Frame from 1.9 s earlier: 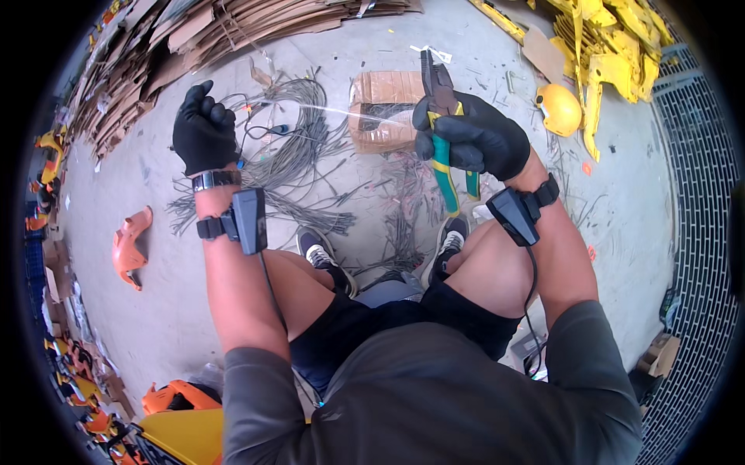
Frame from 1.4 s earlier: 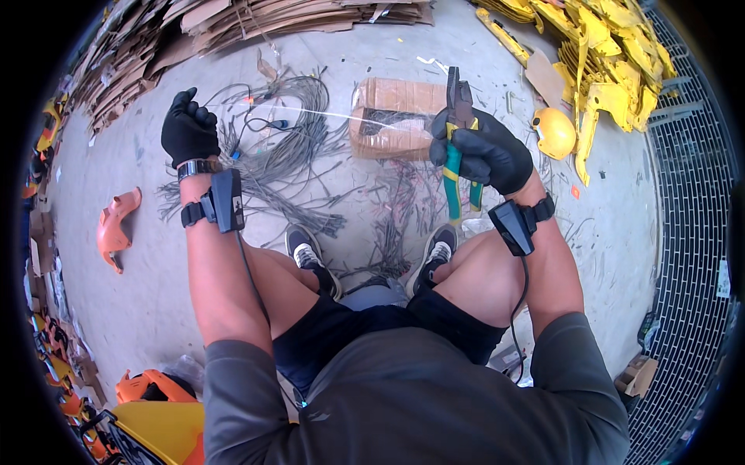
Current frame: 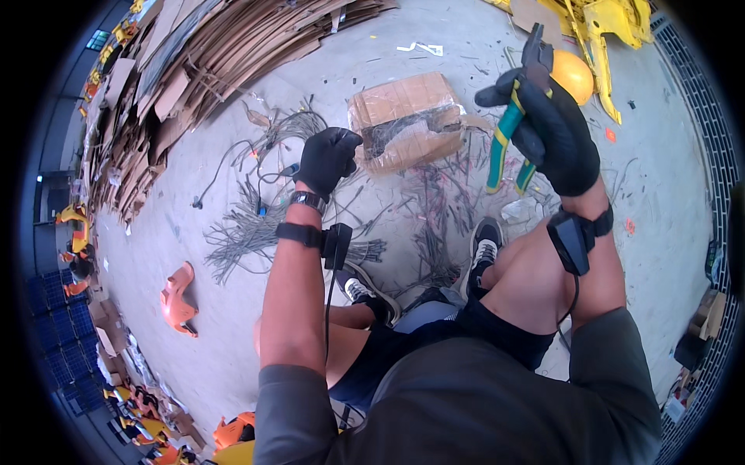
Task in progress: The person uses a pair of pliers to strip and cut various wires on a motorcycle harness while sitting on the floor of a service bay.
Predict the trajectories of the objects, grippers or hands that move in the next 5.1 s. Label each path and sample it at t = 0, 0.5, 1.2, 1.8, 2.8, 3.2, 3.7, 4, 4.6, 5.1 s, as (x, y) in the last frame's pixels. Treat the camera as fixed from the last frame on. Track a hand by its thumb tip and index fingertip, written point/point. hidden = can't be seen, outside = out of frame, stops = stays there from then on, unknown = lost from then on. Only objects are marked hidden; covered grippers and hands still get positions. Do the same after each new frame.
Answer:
green and yellow handled pliers: (527, 95) (561, 121) (538, 120) (510, 131) (469, 142) (453, 122) stops
left hand: (357, 133)/(360, 140) (395, 110)/(390, 113) (399, 148)/(397, 146) (354, 163)/(340, 143) (333, 258)/(333, 263) (327, 245)/(329, 248) (322, 282)/(325, 286) (313, 288)/(315, 290) (338, 278)/(336, 276) (338, 285)/(336, 280)
right hand: (531, 92)/(503, 86) (557, 116)/(546, 125) (528, 118)/(522, 118) (493, 138)/(493, 134) (462, 144)/(463, 149) (448, 130)/(449, 132) (454, 132)/(454, 133) (456, 134)/(457, 131) (449, 125)/(451, 128) (453, 134)/(454, 136)

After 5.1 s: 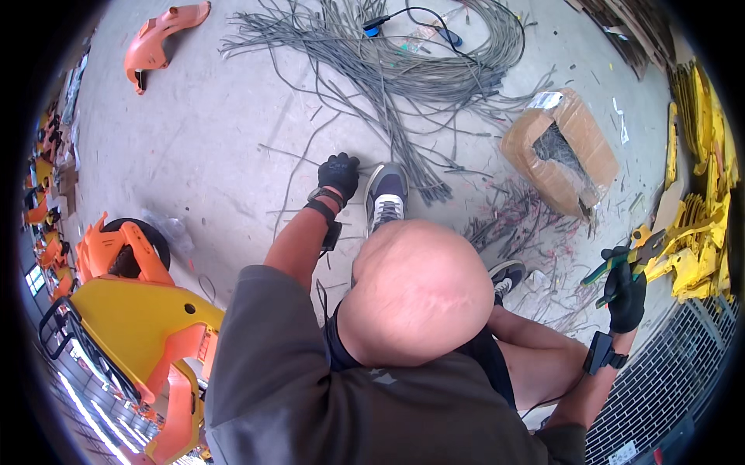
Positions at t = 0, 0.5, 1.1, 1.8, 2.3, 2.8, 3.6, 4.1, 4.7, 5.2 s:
green and yellow handled pliers: (632, 258) (629, 256) (629, 255) (626, 256) (629, 238) (605, 240) (581, 238) (581, 244) (584, 251) (587, 262)
short gray cable pieces: (359, 170) (362, 171) (352, 181) (358, 176) (349, 139) (707, 321) (636, 293) (632, 293) (636, 310) (628, 319)
left hand: (353, 173)/(354, 166) (355, 182)/(356, 177) (347, 190)/(348, 180) (353, 185)/(353, 182) (357, 141)/(354, 143) (665, 229)/(657, 206) (596, 251)/(585, 242) (593, 252)/(584, 245) (599, 255)/(585, 259) (596, 258)/(582, 262)
right hand: (624, 261)/(616, 250) (624, 259)/(615, 250) (623, 257)/(614, 249) (621, 259)/(612, 250) (623, 241)/(617, 228) (584, 251)/(579, 236) (575, 252)/(590, 221) (575, 258)/(592, 223) (571, 272)/(578, 248) (575, 273)/(582, 240)

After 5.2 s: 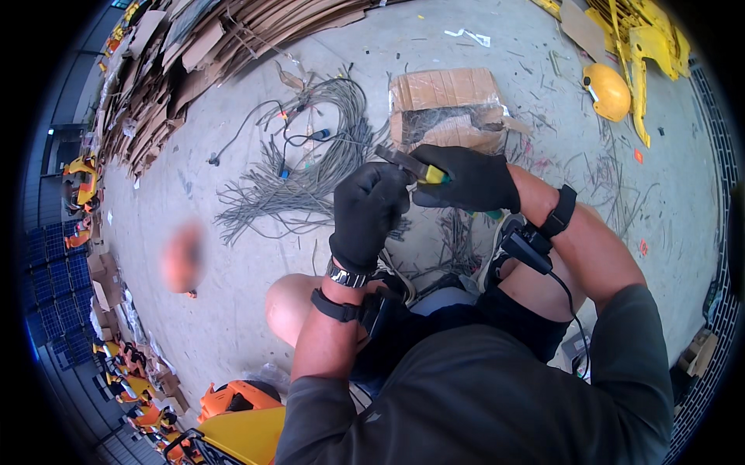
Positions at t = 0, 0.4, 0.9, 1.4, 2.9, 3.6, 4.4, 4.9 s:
green and yellow handled pliers: (432, 174) (462, 162) (451, 177) (461, 181) (528, 169) (455, 192) (444, 135) (425, 145)
short gray cable pieces: (409, 178) (419, 152) (416, 151) (410, 159) (255, 163) (304, 173) (317, 147) (331, 147)
left hand: (396, 173)/(407, 183) (398, 186)/(399, 161) (396, 167)/(396, 146) (360, 148)/(409, 141) (242, 169)/(276, 172) (267, 159)/(300, 141) (323, 152)/(326, 130) (338, 161)/(352, 156)
right hand: (417, 193)/(414, 168) (434, 124)/(419, 140) (420, 142)/(416, 164) (436, 118)/(426, 136) (513, 109)/(491, 110) (421, 190)/(416, 199) (437, 179)/(429, 172) (434, 187)/(428, 171)

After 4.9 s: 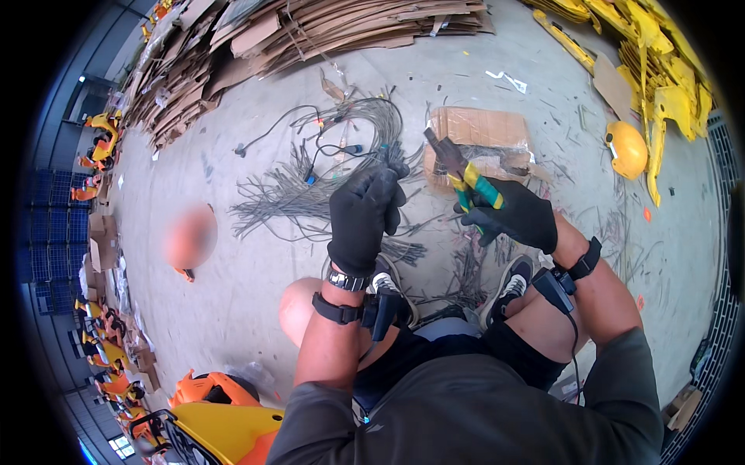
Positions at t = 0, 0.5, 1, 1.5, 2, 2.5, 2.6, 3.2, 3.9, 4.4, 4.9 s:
green and yellow handled pliers: (466, 177) (458, 188) (446, 201) (446, 193) (451, 184) (448, 195) (448, 196) (451, 198) (447, 212) (490, 240) (501, 249)
short gray cable pieces: (382, 160) (358, 158) (373, 168) (400, 165) (412, 164) (415, 170) (415, 171) (418, 176) (402, 174) (458, 210) (479, 224)
left hand: (388, 175)/(398, 173) (372, 174)/(384, 165) (373, 178)/(368, 166) (408, 192)/(401, 175) (419, 189)/(414, 177) (423, 194)/(427, 198) (423, 195)/(428, 198) (423, 203)/(423, 205) (425, 204)/(423, 210) (462, 223)/(451, 224) (473, 241)/(462, 235)
right hand: (469, 216)/(463, 201) (466, 223)/(464, 208) (457, 236)/(455, 221) (453, 230)/(450, 218) (461, 216)/(460, 186) (466, 224)/(460, 185) (465, 225)/(459, 187) (468, 225)/(461, 183) (450, 246)/(452, 224) (461, 223)/(452, 209) (475, 243)/(475, 223)

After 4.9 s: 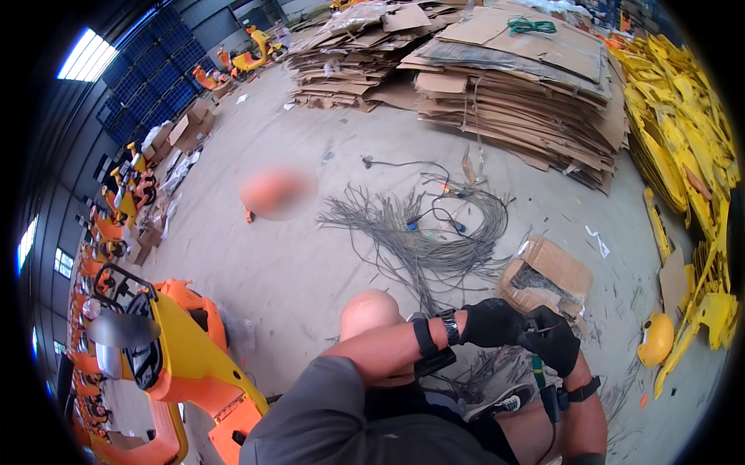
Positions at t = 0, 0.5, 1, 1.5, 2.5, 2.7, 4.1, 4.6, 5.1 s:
green and yellow handled pliers: (536, 355) (497, 406) (549, 386) (593, 362) (533, 355) (543, 339) (554, 316) (505, 313) (493, 326)
short gray cable pieces: (531, 330) (517, 389) (506, 342) (495, 303) hidden hidden (487, 258) (475, 277) (467, 286)
left hand: (520, 340)/(513, 332) (498, 398)/(490, 387) (498, 417)/(488, 408) (497, 303)/(488, 309) (558, 335)/(554, 325) (567, 305)/(559, 297) (483, 262)/(488, 260) (472, 288)/(481, 275) (463, 297)/(468, 294)
right hand: (521, 341)/(529, 328) (509, 408)/(513, 394) (517, 424)/(519, 408) (601, 332)/(596, 320) (537, 353)/(535, 345) (547, 358)/(539, 349) (531, 345)/(540, 321) (497, 335)/(496, 317) (491, 347)/(500, 319)

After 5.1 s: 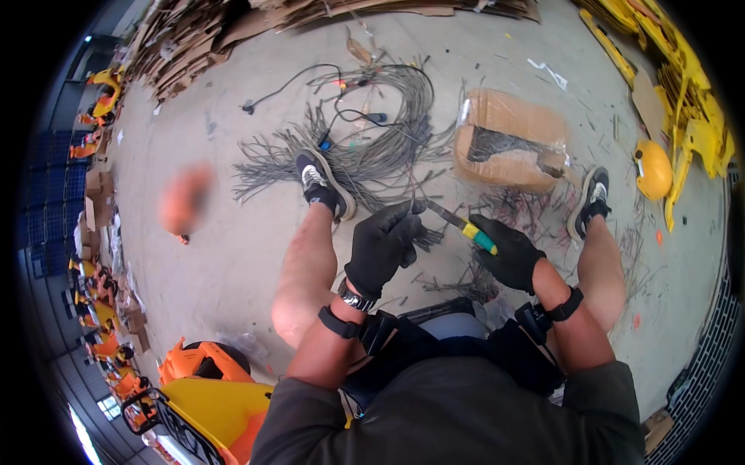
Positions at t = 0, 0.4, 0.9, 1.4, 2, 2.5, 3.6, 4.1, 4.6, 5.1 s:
green and yellow handled pliers: (469, 230) (468, 232) (464, 238) (482, 236) (481, 243) (478, 269) (492, 328) (495, 343) (488, 331) (483, 322)
short gray cable pieces: (413, 202) (417, 210) (444, 222) (465, 211) (465, 215) (461, 253) (497, 302) (493, 322) (453, 254) (447, 236)
left hand: (414, 221)/(419, 211) (421, 228)/(418, 226) (439, 241)/(436, 237) (465, 236)/(458, 243) (460, 241)/(456, 246) (462, 262)/(460, 260) (460, 331)/(466, 320) (464, 354)/(469, 350) (449, 273)/(453, 289) (451, 248)/(458, 240)
right hand: (479, 256)/(474, 217) (478, 254)/(475, 216) (477, 258)/(473, 219) (490, 259)/(492, 223) (486, 266)/(484, 237) (464, 286)/(464, 257) (481, 327)/(483, 303) (479, 349)/(477, 330) (477, 291)/(468, 279) (455, 280)/(453, 288)

